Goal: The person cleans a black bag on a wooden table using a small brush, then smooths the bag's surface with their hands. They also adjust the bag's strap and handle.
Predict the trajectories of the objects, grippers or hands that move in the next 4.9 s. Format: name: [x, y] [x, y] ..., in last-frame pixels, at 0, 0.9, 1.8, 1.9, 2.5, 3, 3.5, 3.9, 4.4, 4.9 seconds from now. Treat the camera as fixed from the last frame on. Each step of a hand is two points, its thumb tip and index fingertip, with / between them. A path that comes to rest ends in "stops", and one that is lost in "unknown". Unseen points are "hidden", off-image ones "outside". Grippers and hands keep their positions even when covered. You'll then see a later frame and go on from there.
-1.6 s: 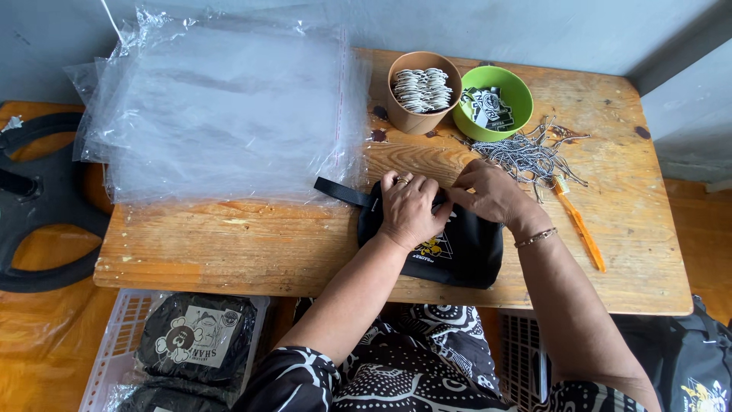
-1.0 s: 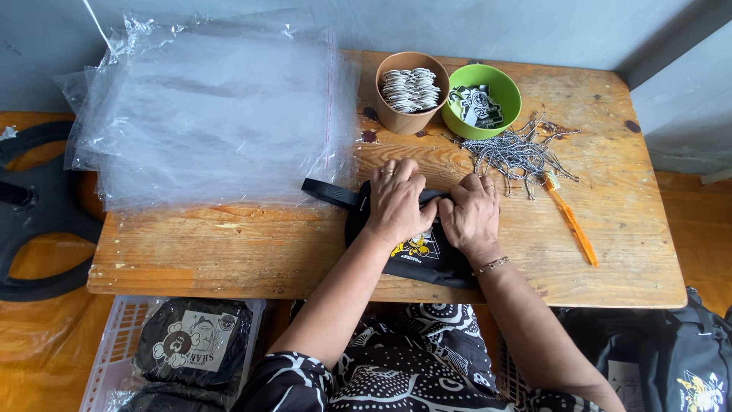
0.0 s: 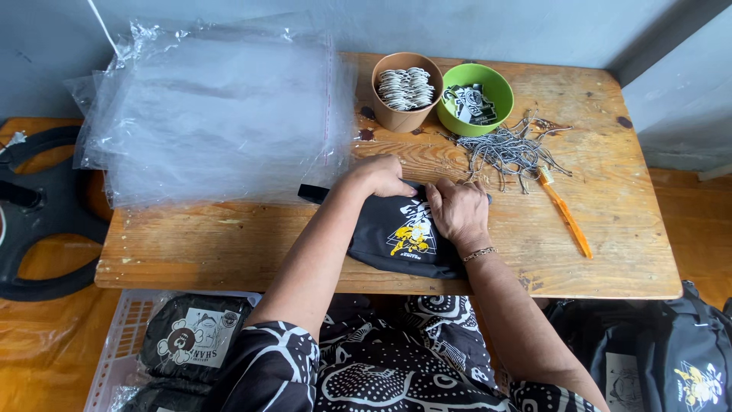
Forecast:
left hand: [410, 194]/[398, 192] [424, 211]/[403, 175] [442, 218]/[409, 170] [443, 220]/[409, 170] [440, 222]/[407, 172] [441, 225]/[408, 173] [442, 224]/[409, 176] [441, 218]/[417, 178] [436, 219]/[416, 181] [427, 217]/[412, 194]
right hand: [429, 186]/[442, 198] [416, 222]/[419, 205] [421, 197]/[430, 170] [424, 196]/[431, 171] [413, 186]/[411, 177] [414, 195]/[401, 184] [411, 187]/[403, 182] [426, 184]/[436, 178] [434, 187]/[446, 178] [428, 236]/[439, 198]

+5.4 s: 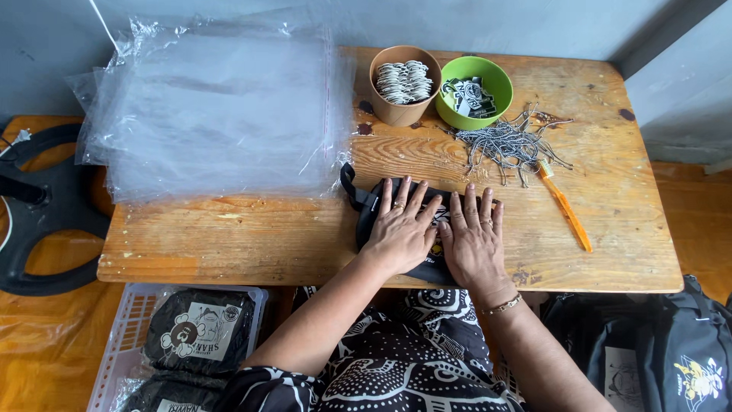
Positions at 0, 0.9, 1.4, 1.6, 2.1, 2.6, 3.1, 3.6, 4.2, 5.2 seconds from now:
black pouch with printed logo and strap: [423, 229] [413, 212] stops
left hand: [436, 230]/[437, 199] [424, 210]/[415, 177] [430, 213]/[415, 179] [437, 216]/[416, 179] [436, 218]/[418, 178] [435, 221]/[414, 179] [421, 215]/[421, 184] [413, 217]/[401, 181] [415, 208]/[413, 176] [416, 210]/[412, 177]
right hand: [440, 227]/[453, 196] [419, 208]/[438, 172] [440, 190]/[441, 184] [441, 169]/[443, 159] [421, 164]/[439, 177] [415, 176]/[422, 159] [419, 213]/[430, 178] [421, 218]/[432, 180] [440, 223]/[465, 186] [438, 207]/[466, 177]

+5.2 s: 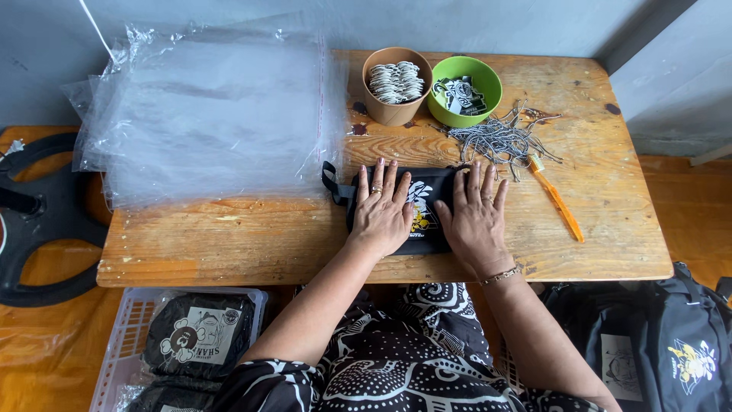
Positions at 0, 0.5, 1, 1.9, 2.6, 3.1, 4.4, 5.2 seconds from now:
black pouch with printed logo and strap: [413, 211] [410, 210] [411, 210] [412, 211] [413, 210] [413, 210] [453, 207] [416, 197]
left hand: [412, 206]/[408, 173] [412, 205]/[407, 172] [412, 206]/[408, 173] [412, 206]/[409, 173] [410, 207]/[406, 177] [410, 208]/[406, 175] [459, 157]/[455, 134] [408, 175]/[404, 149]
right hand: [434, 202]/[460, 172] [426, 186]/[461, 154] [452, 182]/[462, 157] [422, 164]/[442, 170] [386, 219]/[411, 178] [399, 232]/[419, 188] [501, 188]/[520, 182] [421, 204]/[429, 181]

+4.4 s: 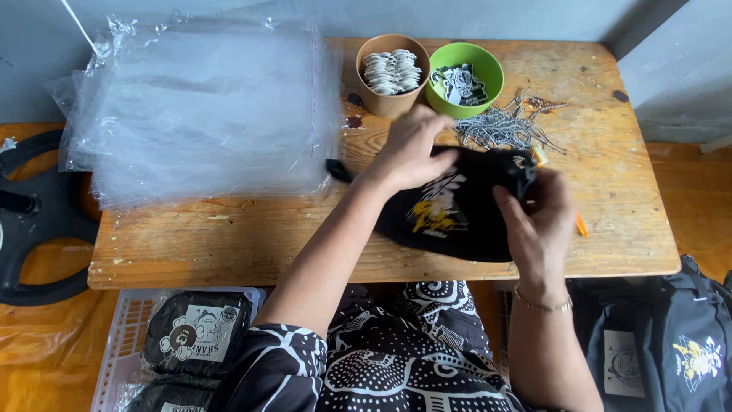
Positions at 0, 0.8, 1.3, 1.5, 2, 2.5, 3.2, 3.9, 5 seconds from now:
black pouch with printed logo and strap: [451, 205] [412, 194] [414, 194] [414, 194] [412, 198] [411, 198] [412, 201] [416, 203] [407, 197]
left hand: [457, 152]/[453, 128] [404, 171]/[399, 143] [417, 219]/[399, 170] [412, 217]/[402, 171] [407, 220]/[401, 175] [389, 168]/[380, 157] [391, 162]/[392, 151] [393, 163]/[395, 145] [408, 187]/[402, 151]
right hand: [500, 184]/[521, 178] [417, 202]/[425, 178] [424, 192]/[453, 154] [372, 227]/[384, 178] [385, 220]/[390, 178] [419, 169]/[419, 147] [414, 156]/[427, 159] [411, 160]/[426, 160] [409, 229]/[422, 184]

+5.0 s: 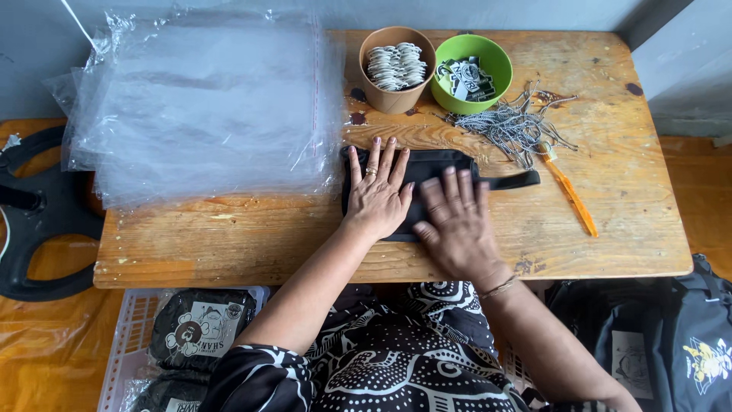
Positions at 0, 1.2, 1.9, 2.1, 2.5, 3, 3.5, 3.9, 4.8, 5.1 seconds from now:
black pouch with printed logo and strap: [412, 196] [420, 205] [421, 204] [421, 202] [433, 178] [423, 182] [436, 204] [424, 195] stops
left hand: [412, 185]/[406, 149] [428, 198]/[421, 159] [401, 177]/[386, 146] [392, 171]/[381, 137] [434, 162]/[413, 164] [437, 190]/[420, 164] [404, 179]/[408, 162] [400, 165]/[397, 140] [421, 198]/[419, 165] [423, 200]/[422, 165]
right hand: [414, 228]/[427, 183] [424, 186]/[427, 154] [427, 188]/[435, 152] [429, 191]/[440, 154] [454, 161]/[460, 143] [452, 177]/[444, 166] [480, 168]/[492, 160] [473, 164]/[509, 142] [416, 203]/[433, 167] [404, 205]/[415, 161]

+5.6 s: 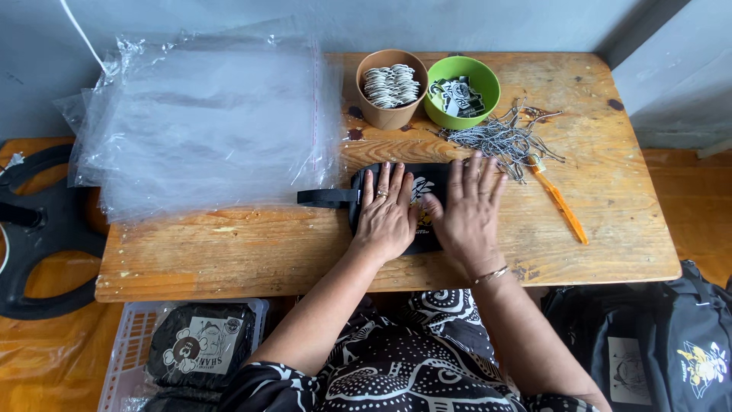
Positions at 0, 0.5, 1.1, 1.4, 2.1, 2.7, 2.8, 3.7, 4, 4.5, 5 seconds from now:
right hand: [421, 195]/[456, 160] [413, 202]/[443, 164] [411, 186]/[416, 169] [407, 168]/[409, 161] [384, 151]/[387, 164] [376, 149]/[380, 163] [378, 139]/[374, 163] [418, 155]/[432, 158] [433, 163]/[430, 152] [415, 200]/[425, 165] [421, 202]/[454, 166]

